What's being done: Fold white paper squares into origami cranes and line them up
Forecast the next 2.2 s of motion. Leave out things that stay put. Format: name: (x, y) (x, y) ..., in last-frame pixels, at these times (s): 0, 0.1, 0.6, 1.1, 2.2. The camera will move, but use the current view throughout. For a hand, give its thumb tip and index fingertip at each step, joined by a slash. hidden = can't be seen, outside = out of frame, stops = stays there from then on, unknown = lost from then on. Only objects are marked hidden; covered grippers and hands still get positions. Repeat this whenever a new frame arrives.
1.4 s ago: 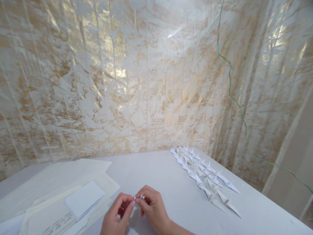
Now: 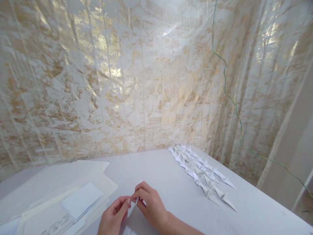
left hand: (131, 198)/(132, 202) (131, 197)/(132, 201) (133, 199)/(135, 201) (133, 199)/(135, 203) (131, 202)/(129, 209)

